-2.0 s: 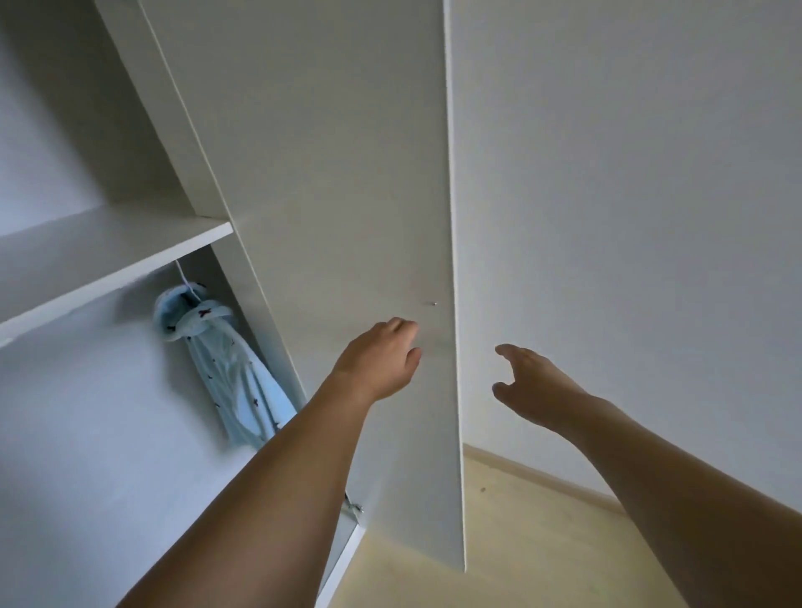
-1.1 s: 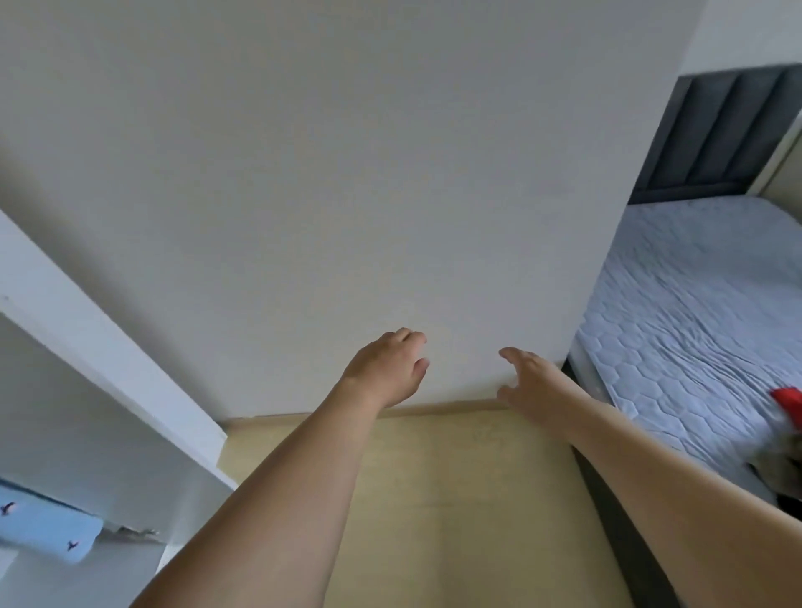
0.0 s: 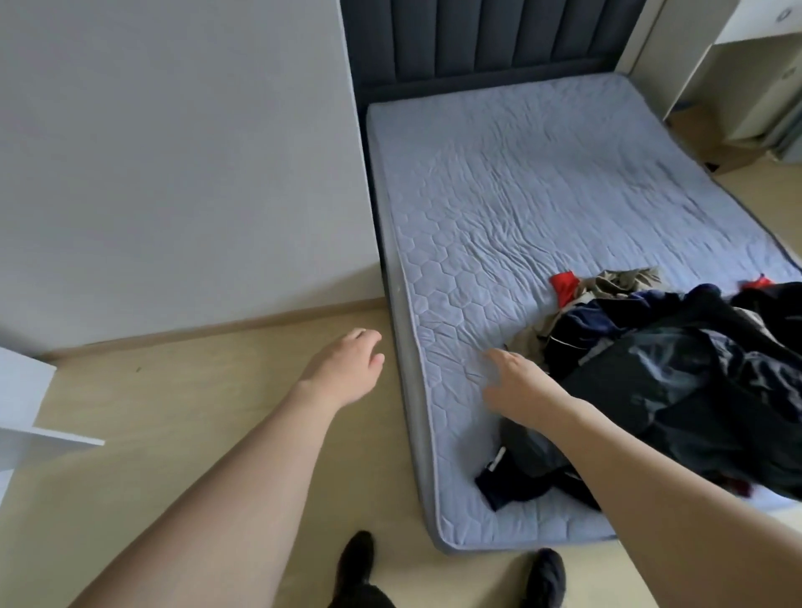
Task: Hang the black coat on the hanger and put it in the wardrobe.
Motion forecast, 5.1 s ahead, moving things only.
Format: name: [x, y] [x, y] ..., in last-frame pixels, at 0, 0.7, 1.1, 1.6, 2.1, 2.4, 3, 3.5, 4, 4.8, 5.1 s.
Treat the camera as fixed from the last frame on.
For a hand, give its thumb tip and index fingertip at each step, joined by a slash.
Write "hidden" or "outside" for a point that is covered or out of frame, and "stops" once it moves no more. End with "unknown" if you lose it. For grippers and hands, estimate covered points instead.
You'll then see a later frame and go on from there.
black coat: [670, 395] [670, 395] [670, 395] [706, 422] [711, 409] [709, 397] [716, 400] [536, 401] [228, 451] outside outside
left hand: [380, 352]/[378, 336] [651, 363]/[635, 352] outside/[771, 376] [784, 374]/[764, 370] outside outside/[795, 361] [738, 354]/[734, 364] [654, 393]/[601, 445] outside unknown
right hand: [487, 387]/[487, 352] [792, 394]/[775, 366] outside [794, 326]/[758, 319] [775, 327]/[784, 320] [776, 316]/[773, 307] [744, 282]/[763, 270] [611, 234]/[655, 243] unknown

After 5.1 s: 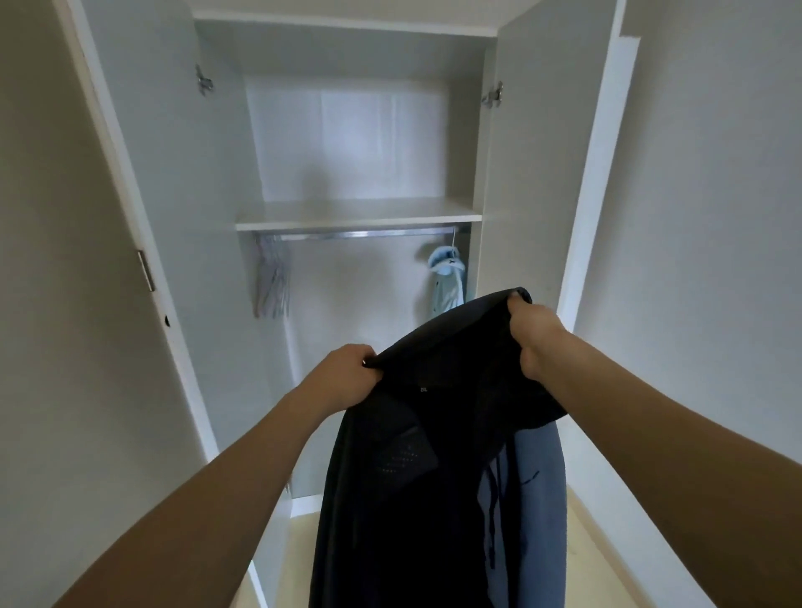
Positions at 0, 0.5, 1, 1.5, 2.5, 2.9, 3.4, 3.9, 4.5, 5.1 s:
black coat: [445, 458] [385, 327] [363, 293] [343, 283] [339, 283] [338, 287] [340, 286] [357, 297] [393, 307] [392, 285]
white wire hanger: hidden hidden hidden hidden [288, 270] [289, 282] [295, 278] [315, 276] [358, 262] [368, 254]
left hand: [377, 367]/[379, 376] [359, 308]/[357, 310] [325, 293]/[331, 294] [285, 270]/[280, 272] [284, 275]/[277, 267] [283, 275]/[284, 277] [293, 258]/[299, 262] [312, 271]/[318, 276] [349, 254]/[357, 261] [359, 248]/[363, 255]
right hand: [513, 293]/[507, 315] [419, 234]/[418, 249] [373, 229]/[370, 245] [354, 236]/[353, 248] [351, 245]/[352, 253] [348, 246]/[349, 257] [351, 247]/[352, 255] [368, 246]/[369, 254] [385, 250]/[391, 253] [384, 224]/[394, 233]

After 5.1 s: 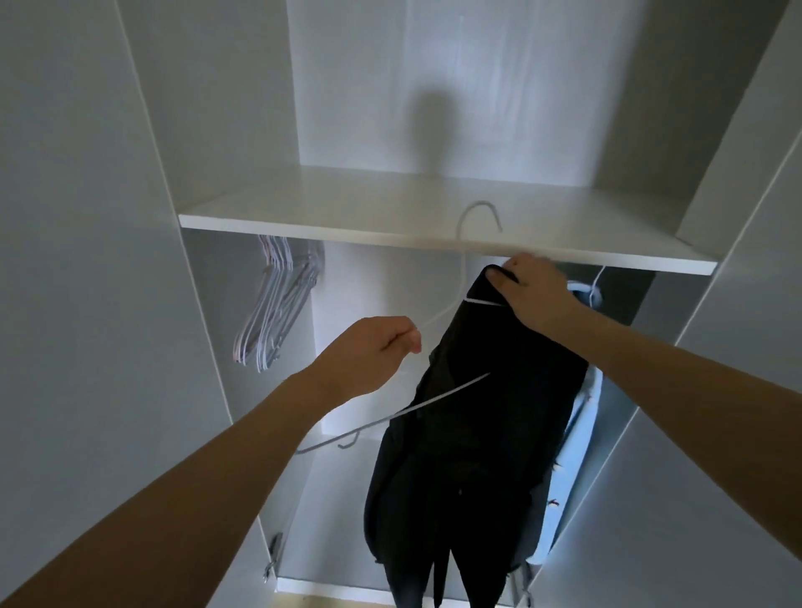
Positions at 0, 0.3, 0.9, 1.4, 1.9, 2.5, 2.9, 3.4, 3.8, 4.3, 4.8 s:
black coat: [476, 432] [459, 421] [484, 418] [452, 438] [456, 419] [467, 405] [456, 415] [410, 456] [400, 450] [440, 440] [495, 421]
white wire hanger: [432, 351] [430, 329] [428, 295] [489, 326] [471, 307] [496, 262] [485, 240] [465, 292] [457, 269] [509, 291] [524, 275]
left hand: [412, 329]/[417, 350] [406, 313]/[401, 332] [451, 411]/[406, 401] [367, 327]/[367, 351] [375, 284]/[380, 287] [395, 279]/[411, 251] [423, 291]/[411, 306] [402, 343]/[394, 356] [408, 342]/[408, 352] [460, 354]/[471, 352] [501, 324]/[505, 314]
right hand: [487, 267]/[508, 296] [466, 269]/[460, 286] [462, 235]/[476, 272] [520, 263]/[551, 298] [482, 271]/[523, 299] [493, 236]/[513, 280] [469, 251]/[476, 281] [427, 372]/[446, 333] [451, 350]/[463, 341] [465, 373]/[470, 348] [512, 350]/[519, 309]

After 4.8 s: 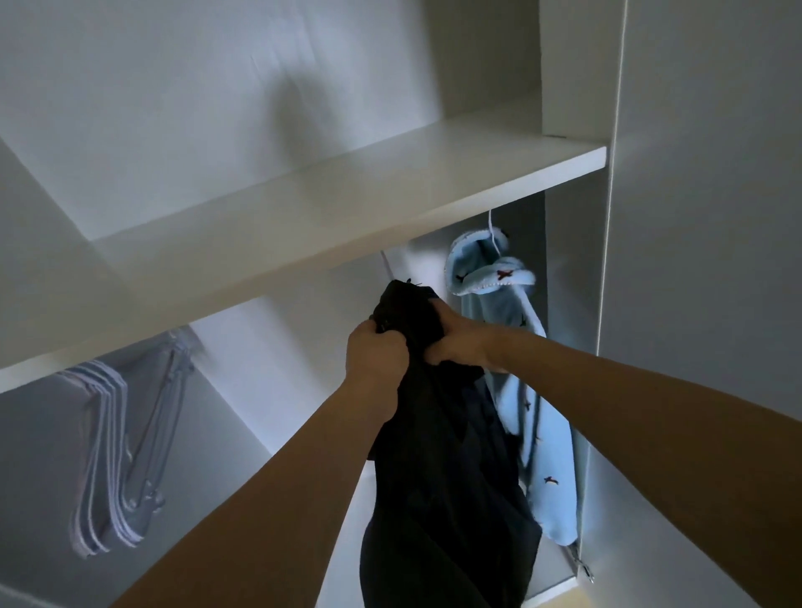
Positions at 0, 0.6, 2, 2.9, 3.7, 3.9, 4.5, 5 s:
black coat: [445, 464] [457, 409] [473, 384] [486, 396] [450, 387] stops
white wire hanger: [388, 270] [427, 239] [470, 227] [475, 235] [440, 259] [440, 259] hidden hidden
left hand: [394, 342]/[398, 322] [428, 296]/[426, 276] [478, 277]/[476, 277] [470, 287]/[463, 298] [629, 498]/[630, 444] outside/[760, 573] unknown
right hand: [426, 364]/[418, 302] [459, 299]/[447, 291] [491, 300]/[479, 293] [511, 312]/[512, 314] outside outside unknown

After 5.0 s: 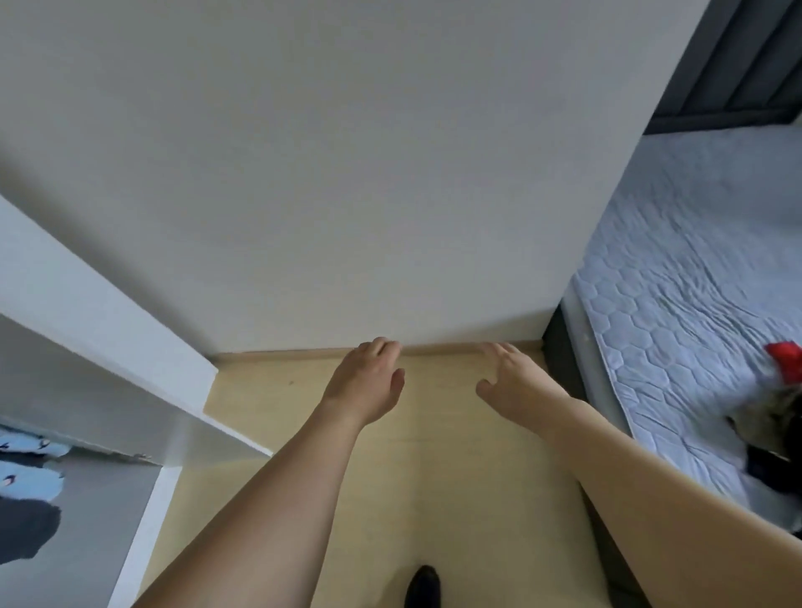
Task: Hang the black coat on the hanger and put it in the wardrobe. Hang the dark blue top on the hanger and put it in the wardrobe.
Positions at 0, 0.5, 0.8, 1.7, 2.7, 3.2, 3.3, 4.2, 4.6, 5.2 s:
left hand: [400, 362]/[398, 343] [666, 419]/[648, 391] [755, 430]/[728, 402] outside outside outside outside outside outside unknown
right hand: [479, 375]/[477, 337] outside/[795, 417] outside outside outside outside outside outside outside outside

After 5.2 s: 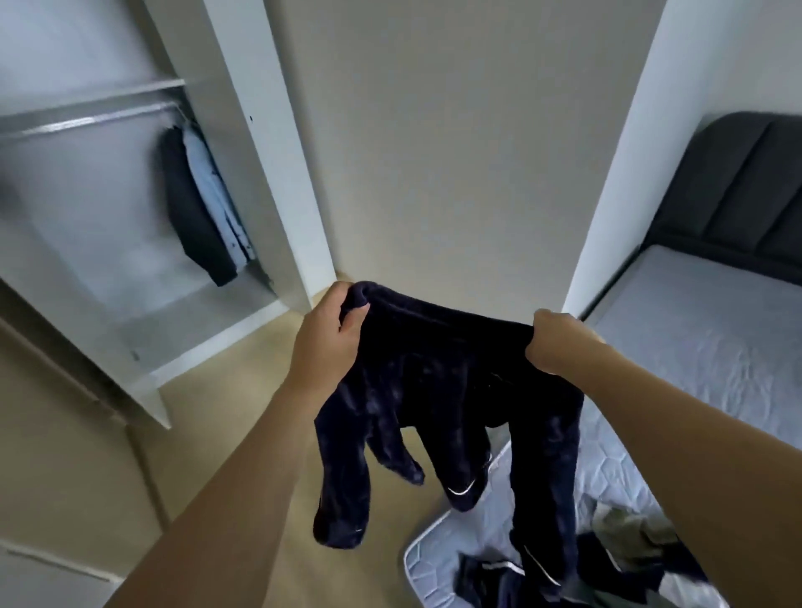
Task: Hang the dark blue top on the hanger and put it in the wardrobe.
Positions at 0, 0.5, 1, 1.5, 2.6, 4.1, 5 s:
dark blue top: [445, 389] [267, 317] [225, 259] [175, 217] [116, 185] [68, 179] [72, 179]
left hand: [364, 301]/[368, 302] [186, 234]/[191, 231] [147, 190]/[148, 186] [104, 182]/[104, 180] [77, 207]/[81, 212] outside outside
right hand: [544, 343]/[542, 338] [350, 259]/[360, 250] [305, 211]/[299, 214] [211, 158]/[212, 166] [87, 130]/[87, 132] [56, 151]/[56, 156] [62, 153]/[63, 157]

